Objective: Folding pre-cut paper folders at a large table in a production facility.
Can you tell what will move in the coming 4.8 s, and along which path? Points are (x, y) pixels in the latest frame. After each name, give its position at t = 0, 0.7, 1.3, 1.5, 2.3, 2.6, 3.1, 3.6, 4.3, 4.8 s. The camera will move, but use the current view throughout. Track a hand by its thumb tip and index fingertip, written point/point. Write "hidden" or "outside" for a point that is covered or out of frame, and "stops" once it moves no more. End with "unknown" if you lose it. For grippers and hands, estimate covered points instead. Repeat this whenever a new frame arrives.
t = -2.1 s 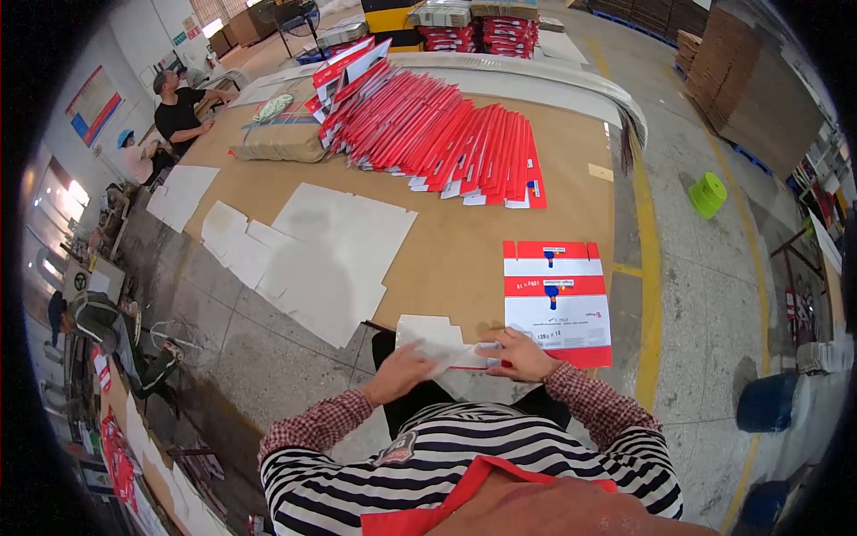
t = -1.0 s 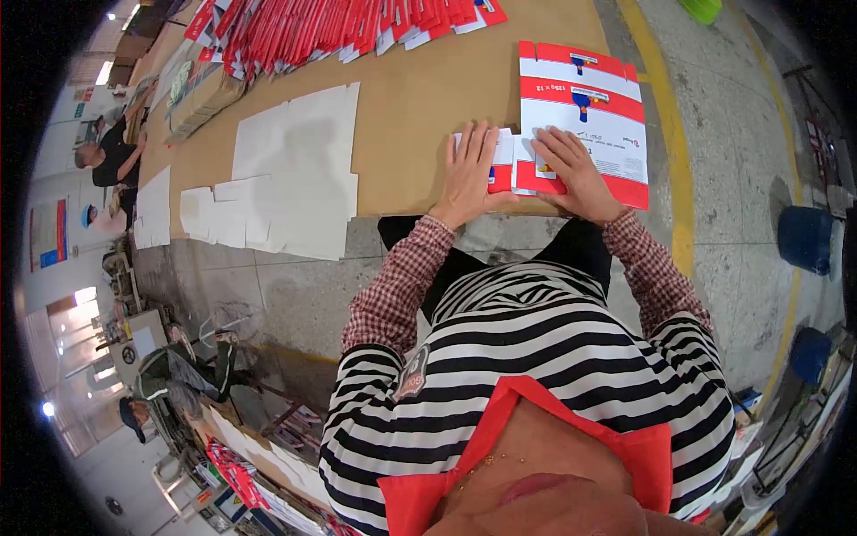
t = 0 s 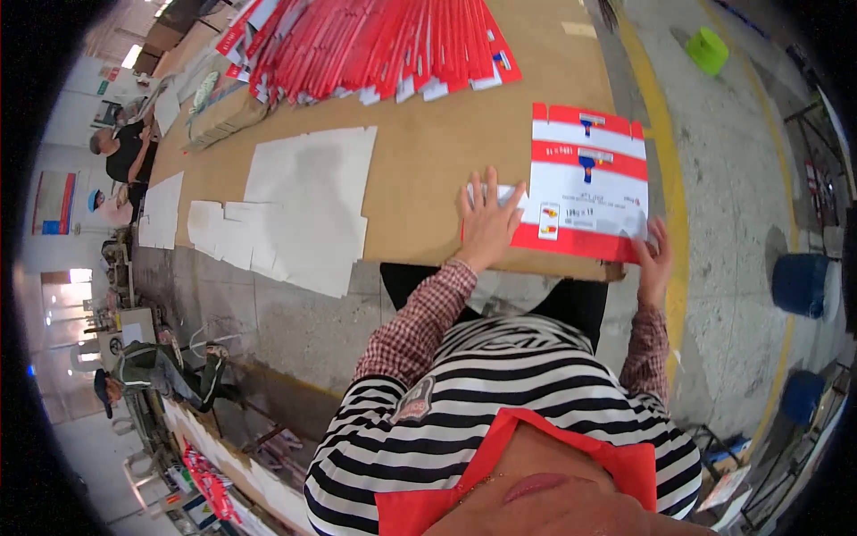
red and white carton blank: (581, 190) (568, 105) (493, 48) (480, 50) (409, 46) stops
red and white carton blank: (292, 214) (292, 214) (292, 214) (292, 214) (292, 214) (292, 214) (292, 214) (285, 203) (548, 191) (559, 197)
row of folded red cartons: (368, 47) (368, 47) (368, 47) (368, 47) (321, 39) (329, 37) stops
left hand: (520, 215)/(519, 184) (461, 234)/(437, 203) (469, 237)/(454, 212) (468, 240)/(454, 216) (470, 241)/(456, 215) (470, 231)/(457, 207) (365, 286)/(345, 267) (308, 242)/(310, 224) (527, 240)/(523, 230) (484, 246)/(484, 218)
right hand: (630, 237)/(644, 217) (636, 106)/(627, 89) (488, 37)/(501, 29) (454, 32)/(477, 17) (385, 83)/(393, 53) (398, 101)/(402, 70) (537, 228)/(538, 187) (529, 219)/(540, 166) (618, 249)/(630, 224) (564, 266)/(559, 237)

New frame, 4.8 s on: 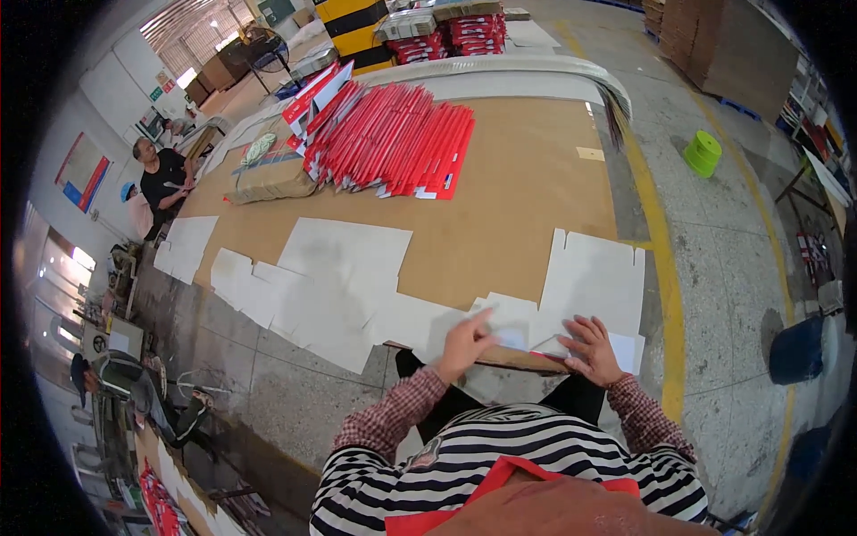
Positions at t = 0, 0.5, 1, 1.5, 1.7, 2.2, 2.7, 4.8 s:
red and white carton blank: (562, 306) (572, 300) (547, 305) (545, 302) (544, 302) (550, 311) (554, 308) (468, 165)
left hand: (495, 345)/(496, 322) (544, 394)/(560, 342) (490, 366)/(495, 350) (466, 335)/(457, 325) (458, 346)/(452, 337) (428, 368)/(419, 346) (505, 352)/(500, 321) (469, 334)/(444, 305)
right hand: (565, 363)/(561, 339) (636, 353)/(657, 338) (574, 341)/(563, 308) (546, 348)/(552, 325) (518, 348)/(519, 333) (504, 375)/(494, 352) (519, 371)/(505, 347) (480, 176)/(488, 162)

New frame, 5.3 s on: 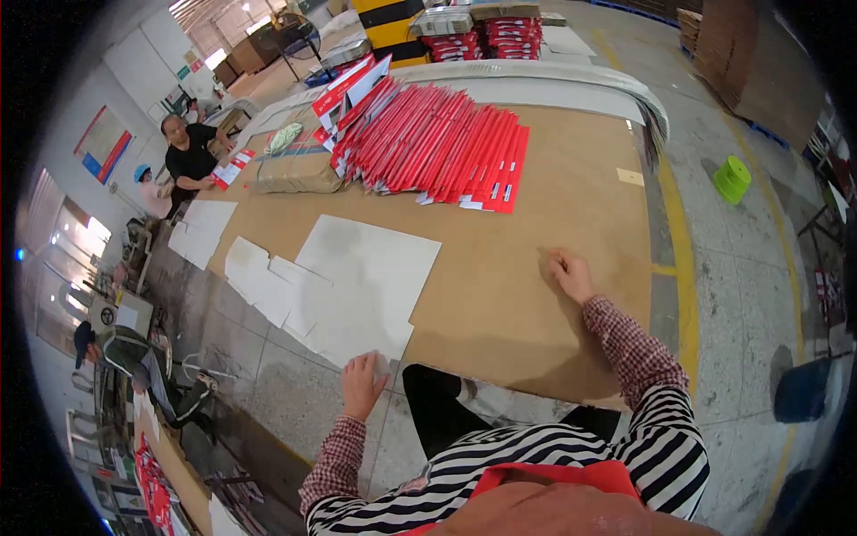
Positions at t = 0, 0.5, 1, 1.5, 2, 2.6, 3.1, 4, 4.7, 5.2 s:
red and white carton blank: (345, 284) (512, 316) (577, 312) (578, 323) (579, 322) (561, 332) (557, 315) (567, 337) (574, 337) (584, 328)
left hand: (384, 372)/(376, 355) (533, 408)/(549, 382) (545, 356)/(552, 337) (510, 375)/(514, 345) (556, 404)/(558, 354) (523, 401)/(524, 369) (477, 346)/(476, 333) (442, 363)/(436, 360) (526, 388)/(522, 330) (537, 361)/(528, 315)
right hand: (552, 261)/(550, 250) (564, 379)/(557, 365) (624, 359)/(634, 335) (575, 380)/(572, 352) (606, 372)/(615, 346) (576, 365)/(560, 334) (557, 366)/(562, 342) (516, 390)/(504, 363) (544, 392)/(532, 354) (564, 383)/(559, 354)

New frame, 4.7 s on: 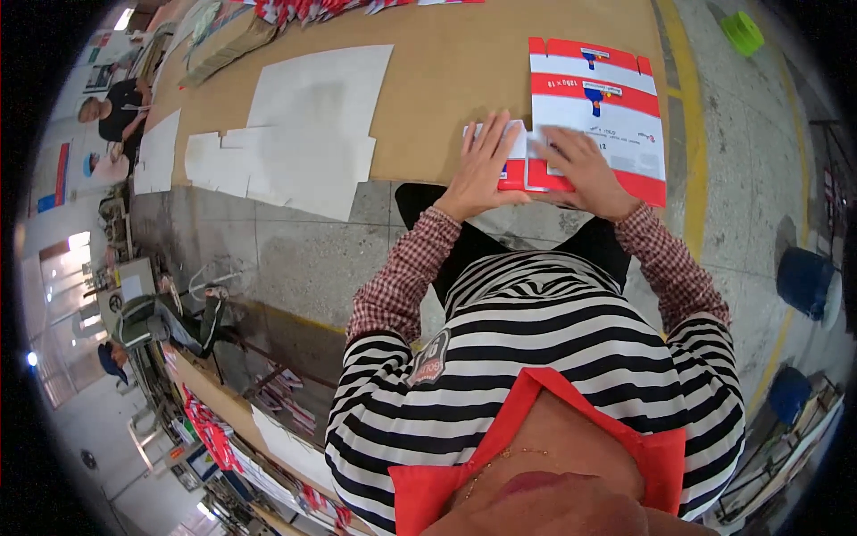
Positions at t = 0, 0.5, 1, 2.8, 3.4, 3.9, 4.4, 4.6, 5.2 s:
red and white carton blank: (584, 131) (593, 124) (615, 104) outside stops
red and white carton blank: (300, 131) (300, 131) (300, 131) (570, 137) (587, 121) (607, 117) (631, 125) (628, 133) (566, 120)
left hand: (532, 195)/(517, 126) (541, 164)/(522, 111) (536, 126)/(531, 93) (552, 222)/(563, 189) (549, 199)/(565, 163) (517, 160)/(514, 143) (564, 222)/(579, 157) (586, 245)/(605, 175) (476, 156)/(474, 146)
right hand: (553, 200)/(533, 154) (575, 190)/(566, 155) (687, 167)/(703, 163) (659, 209)/(657, 192) (595, 183)/(594, 147) (591, 170)/(589, 144) (666, 186)/(699, 180) (621, 165)/(652, 142) (559, 182)/(557, 141)

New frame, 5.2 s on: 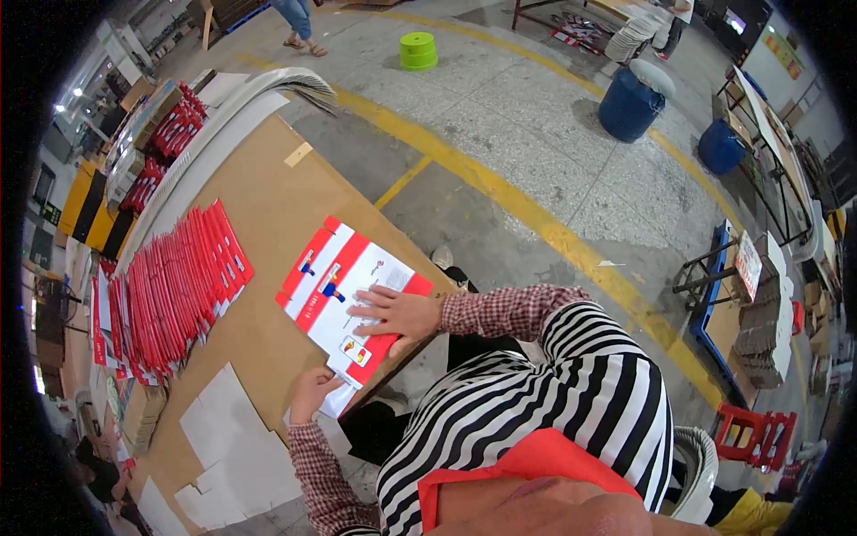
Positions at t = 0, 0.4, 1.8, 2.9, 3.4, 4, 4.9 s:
red and white carton blank: (351, 308) (347, 309) (363, 297) (307, 227) (237, 243) stops
red and white carton blank: (234, 453) (234, 453) (234, 453) (234, 453) (226, 445) (380, 292) (383, 283)
left hand: (337, 383)/(332, 377) (355, 416)/(340, 399) (379, 359)/(336, 338) (297, 457)/(273, 463) (270, 480)/(265, 472) (393, 360)/(384, 345) (399, 355)/(379, 332)
right hand: (388, 348)/(356, 331) (359, 399)/(338, 388) (398, 346)/(369, 327) (344, 198)/(329, 185) (261, 261)/(251, 246) (466, 286)/(454, 271) (418, 330)/(400, 311)

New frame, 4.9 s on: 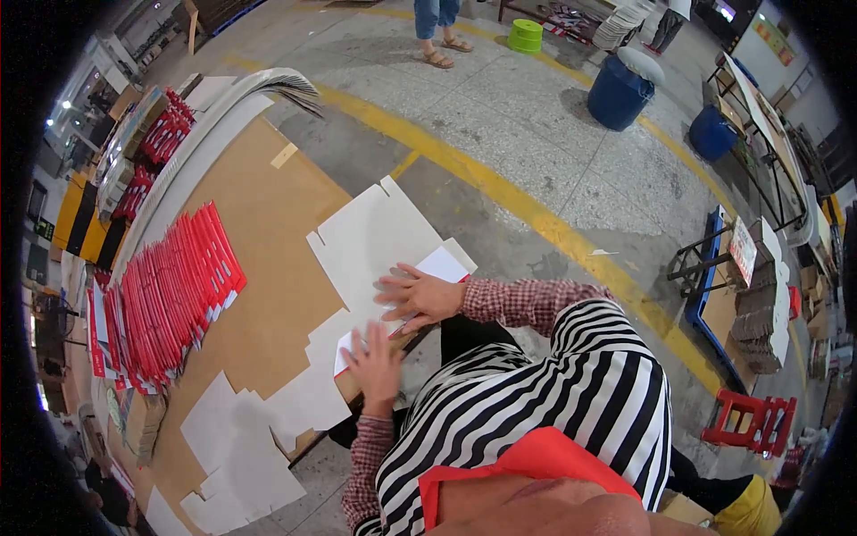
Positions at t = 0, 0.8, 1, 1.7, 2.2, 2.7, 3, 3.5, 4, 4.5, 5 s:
red and white carton blank: (372, 281) (357, 299) (344, 315) (344, 316) (340, 320) (343, 320) (338, 318) (343, 310) (328, 293) (281, 235) (215, 263)
left hand: (392, 353)/(370, 331) (360, 388)/(350, 380) (344, 372)/(333, 366) (370, 427)/(353, 413) (344, 443)/(320, 445) (325, 435)/(316, 443) (375, 382)/(321, 357) (368, 362)/(320, 344) (321, 341)/(300, 329) (304, 463)/(279, 472) (277, 485)/(273, 480)
right hand: (409, 328)/(390, 309) (383, 321)/(342, 288) (384, 336)/(348, 311) (372, 383)/(343, 384) (379, 380)/(347, 384) (374, 381)/(345, 384) (384, 356)/(346, 351) (386, 359)/(352, 341) (423, 260)/(411, 250) (318, 208)/(304, 195) (268, 290)/(255, 273)

